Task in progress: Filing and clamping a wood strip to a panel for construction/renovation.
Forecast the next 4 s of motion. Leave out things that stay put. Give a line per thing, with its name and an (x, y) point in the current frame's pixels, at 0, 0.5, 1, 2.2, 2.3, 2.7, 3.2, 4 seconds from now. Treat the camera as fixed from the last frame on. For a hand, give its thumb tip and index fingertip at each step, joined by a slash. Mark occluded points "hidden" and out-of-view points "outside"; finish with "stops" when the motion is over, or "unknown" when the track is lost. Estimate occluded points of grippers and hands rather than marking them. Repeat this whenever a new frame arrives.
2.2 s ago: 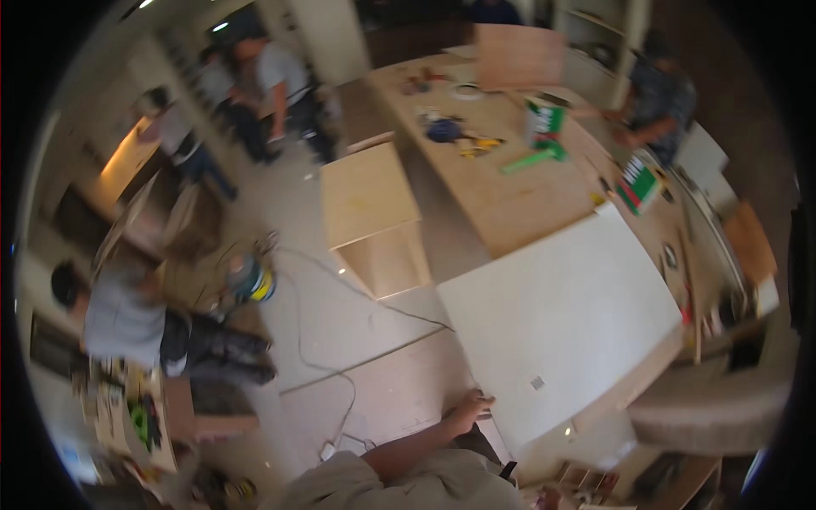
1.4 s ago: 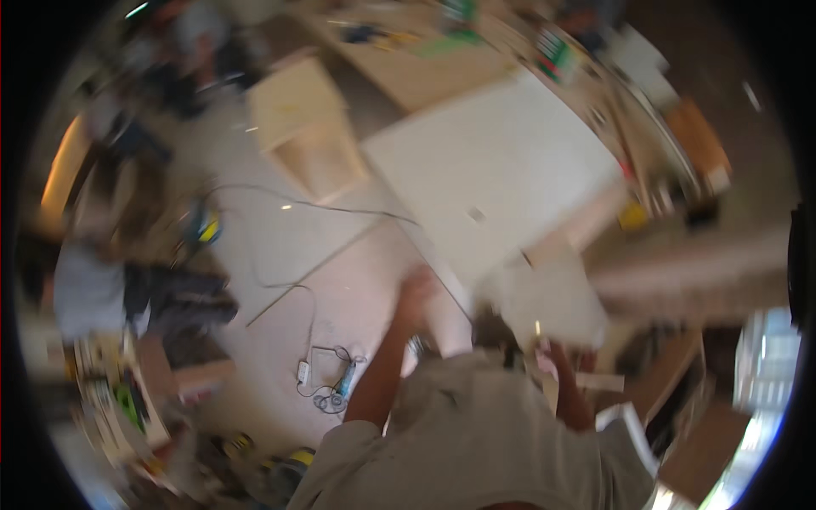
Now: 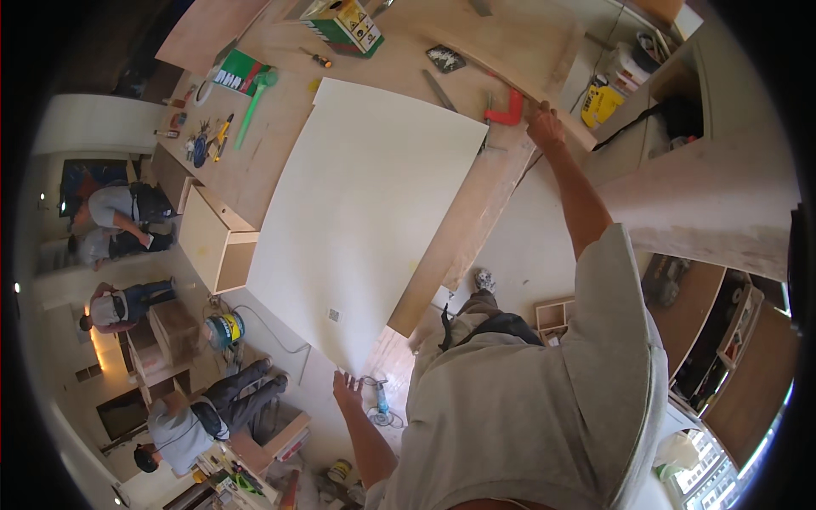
long wood strip: (513, 82) (516, 81) (517, 62) stops
left hand: (334, 370)/(337, 370) (333, 380)/(334, 379) (332, 369)/(335, 368) (354, 362)/(342, 361) (347, 369)/(342, 370) (319, 338)/(326, 333) (316, 326)/(316, 320) (308, 327)/(309, 319)
right hand: (532, 120)/(533, 103) (542, 102)/(546, 85) (481, 116)/(491, 105) (467, 60)/(476, 51) (440, 75)/(449, 70) (428, 284)/(435, 291) (423, 293)/(434, 295) (391, 284)/(394, 282)

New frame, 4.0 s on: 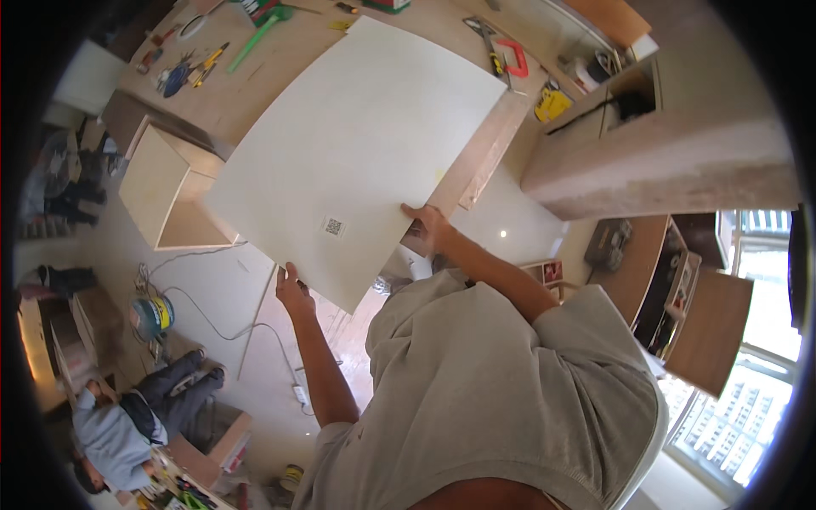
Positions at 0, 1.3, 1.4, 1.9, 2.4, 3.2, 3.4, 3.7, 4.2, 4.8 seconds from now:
large white panel: (354, 159) (394, 139) (404, 132) (409, 125) (403, 135) (396, 138) (393, 129) stops
metal file with yellow-black handle: (492, 54) (492, 54) (492, 54) (492, 54) (492, 54) (492, 54) (492, 54) (492, 54) (492, 54) (518, 27)
left hand: (292, 263)/(289, 258) (321, 223)/(321, 215) (326, 223)/(325, 215) (337, 219)/(335, 211) (346, 217)/(344, 206) (323, 239)/(309, 241) (345, 250)/(322, 258) (398, 218)/(379, 213) (455, 181)/(444, 168) (459, 211)/(446, 204)
right hand: (403, 206)/(401, 208) (443, 182)/(440, 184) (450, 182)/(444, 182) (459, 175)/(458, 178) (472, 177)/(472, 185) (552, 118)/(553, 124) (531, 76)/(538, 80) (511, 76)/(518, 72) (493, 64)/(491, 59) (480, 53)/(483, 51)

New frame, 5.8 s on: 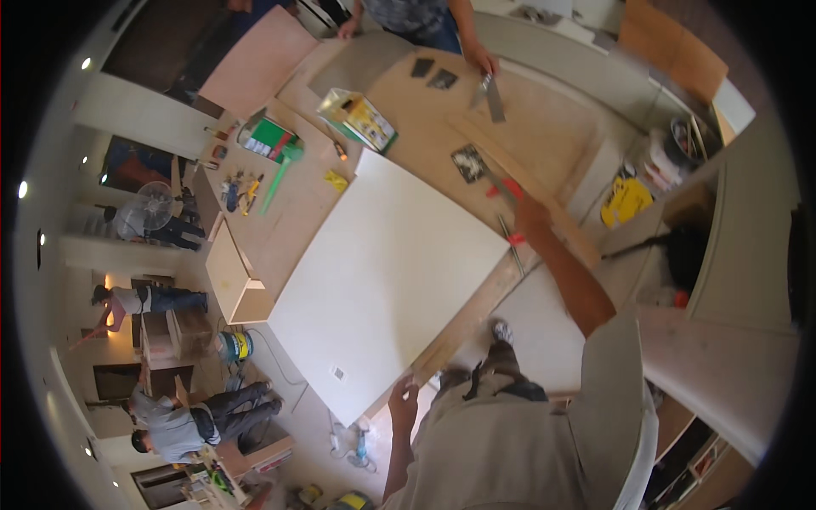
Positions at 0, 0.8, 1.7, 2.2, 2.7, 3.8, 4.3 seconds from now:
large white panel: (385, 283) (385, 283) (369, 301) (366, 299) (371, 300) (370, 291) (370, 291)
red C-clamp: (515, 210) (531, 200) (370, 429) (349, 453) (373, 422) (310, 414) (290, 455)
metal file with yellow-black handle: (500, 185) (530, 193) (378, 420) (356, 441) (375, 410) (313, 395) (286, 443)
left hand: (414, 386)/(411, 377) (409, 394)/(404, 385) (356, 408)/(358, 402) (347, 391)/(346, 381) (346, 382)/(341, 372) (335, 378)/(329, 372) (309, 453)/(321, 440)
right hand: (518, 212)/(521, 203) (538, 207)/(546, 197) (402, 428)/(409, 421) (379, 452)/(382, 444) (399, 422)/(405, 415) (341, 409)/(338, 398) (307, 455)/(305, 441)

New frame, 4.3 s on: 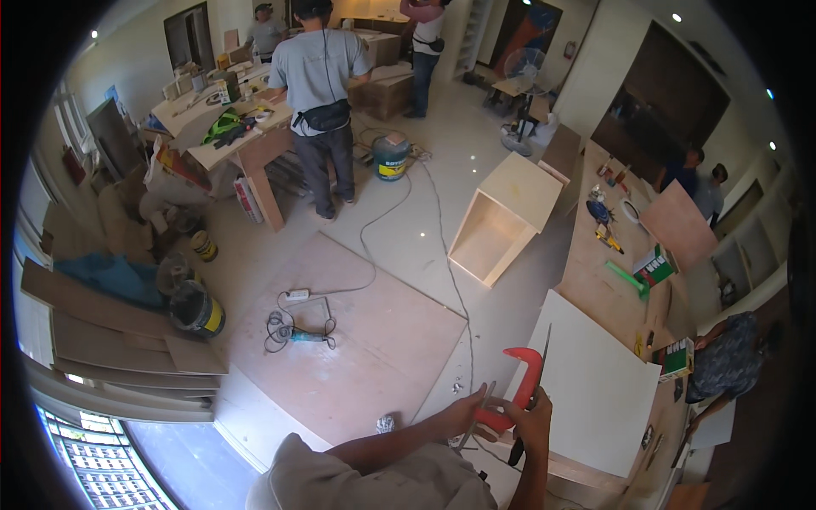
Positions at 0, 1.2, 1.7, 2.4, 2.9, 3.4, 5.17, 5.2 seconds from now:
red C-clamp: (520, 389) (412, 361) (519, 396) (556, 408) (573, 429) (582, 430) (609, 467) (609, 476)
metal file with yellow-black handle: (535, 382) (574, 404) (580, 410) (585, 420) stops
left hand: (491, 394)/(508, 405) (405, 377)/(409, 374) (508, 414)/(506, 410) (550, 432)/(545, 428) (555, 448)/(550, 446) (572, 458)/(571, 444) (603, 471)/(603, 463) (597, 477)/(598, 469)
right hand: (513, 406)/(522, 395) (559, 415)/(568, 416) (568, 423)/(577, 416) (552, 428)/(543, 423) (596, 400)/(585, 402) (601, 397)/(595, 400) (586, 489)/(575, 479) (586, 496)/(575, 486)

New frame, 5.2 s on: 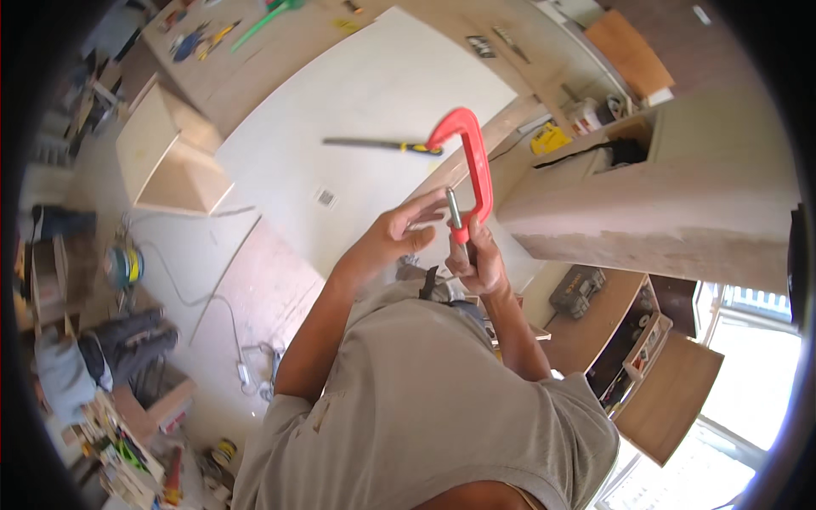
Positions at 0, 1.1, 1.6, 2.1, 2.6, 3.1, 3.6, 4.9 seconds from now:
long wood strip: (523, 74) (534, 76) (484, 86) (346, 203) (345, 203) (351, 187) (384, 188) (410, 179)
red C-clamp: (471, 170) (596, 216) (595, 172) (533, 168) (520, 169) (523, 172) (560, 175) (489, 187)
left hand: (434, 231)/(442, 192) (562, 121)/(558, 119) (504, 166)/(492, 150) (417, 250)/(409, 242) (401, 243)/(382, 239) (354, 201)/(359, 186) (414, 185)/(414, 173) (356, 244)/(343, 238)
right hand: (479, 220)/(452, 228) (593, 230)/(578, 229) (595, 195)/(577, 195) (542, 208)/(521, 211) (530, 221)/(508, 228) (532, 230)/(511, 236) (560, 230)/(536, 230) (514, 223)/(499, 236)

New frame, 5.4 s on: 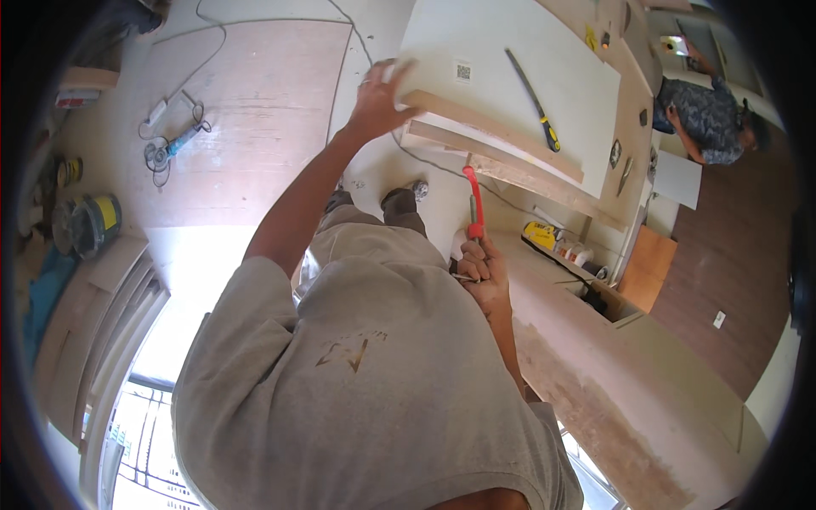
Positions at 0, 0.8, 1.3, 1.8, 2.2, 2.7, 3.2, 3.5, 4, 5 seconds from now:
red C-clamp: (476, 204) (503, 228) (575, 210) (574, 144) stops
left hand: (412, 97)/(405, 65) (389, 82)/(386, 73) (379, 82)/(377, 65) (358, 74)/(355, 58) (342, 70)/(336, 56) (338, 77)/(331, 63) (340, 77)/(334, 65) (347, 77)/(340, 68) (343, 73)/(336, 63) (351, 114)/(360, 122)
right hand: (487, 233)/(473, 232) (505, 248)/(498, 245) (563, 217)/(552, 216) (561, 137)/(551, 142) (564, 179)/(557, 177) (574, 178)/(571, 181) (577, 178)/(573, 179) (579, 178)/(574, 186) (585, 177)/(576, 191) (564, 195)/(557, 188)

